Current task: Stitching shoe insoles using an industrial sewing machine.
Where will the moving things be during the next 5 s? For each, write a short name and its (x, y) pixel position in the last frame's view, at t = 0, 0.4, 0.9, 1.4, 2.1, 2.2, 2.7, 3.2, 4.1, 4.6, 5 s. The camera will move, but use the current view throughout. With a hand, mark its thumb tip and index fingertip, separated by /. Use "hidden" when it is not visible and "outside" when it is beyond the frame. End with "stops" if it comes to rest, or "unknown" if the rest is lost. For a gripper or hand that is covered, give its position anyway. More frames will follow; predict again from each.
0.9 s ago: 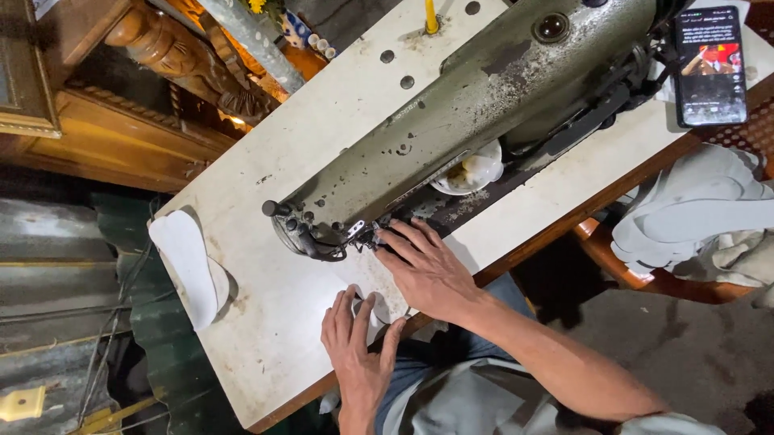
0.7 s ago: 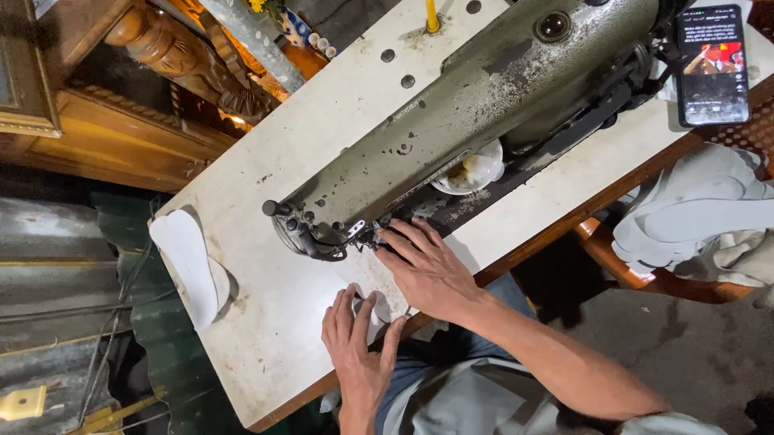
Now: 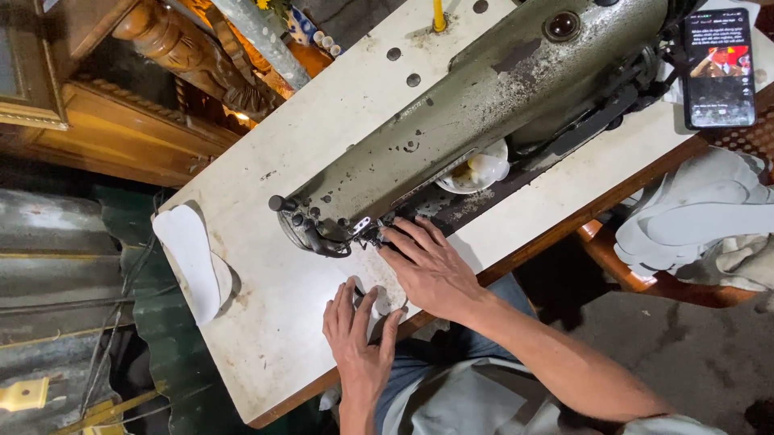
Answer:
white shoe insole: (379, 280) (378, 279) (377, 276) (373, 273) (370, 269) (369, 268) (366, 266) (363, 261) stops
left hand: (399, 313)/(377, 291) (398, 310)/(376, 289) (396, 307)/(375, 287) (393, 303)/(374, 282) (390, 298)/(372, 280) (389, 297)/(371, 279) (388, 293)/(370, 276) (385, 290)/(369, 272) (384, 282)/(363, 266) (380, 274)/(357, 260) (383, 274)/(347, 253)

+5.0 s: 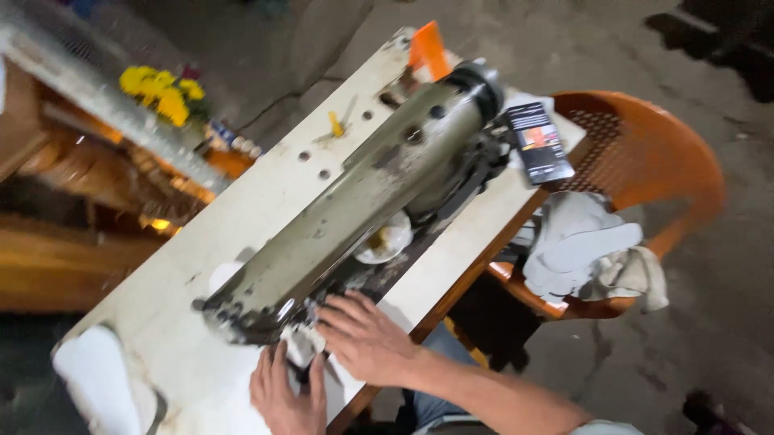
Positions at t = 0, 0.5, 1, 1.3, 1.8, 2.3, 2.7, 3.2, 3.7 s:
white shoe insole: (299, 344) (297, 343) (298, 341) (299, 341) (297, 341) (291, 336) (294, 337) (290, 340) (282, 344)
white shoe insole: (591, 245) (591, 245) (591, 245) (591, 245) (591, 245) (591, 245) (597, 243) (605, 253) (497, 348)
left hand: (320, 357)/(280, 344) (314, 357)/(283, 344) (311, 356)/(285, 348) (310, 358)/(285, 347) (308, 358)/(280, 346) (301, 355)/(275, 347) (302, 352)/(277, 345) (300, 349)/(288, 353) (292, 358)/(277, 344)
right hand: (327, 354)/(314, 329) (323, 349)/(312, 328) (323, 350)/(315, 331) (332, 352)/(316, 343) (471, 332)/(469, 330) (543, 289)/(546, 270) (566, 269)/(556, 239) (569, 263)/(566, 256) (494, 351)/(483, 323)

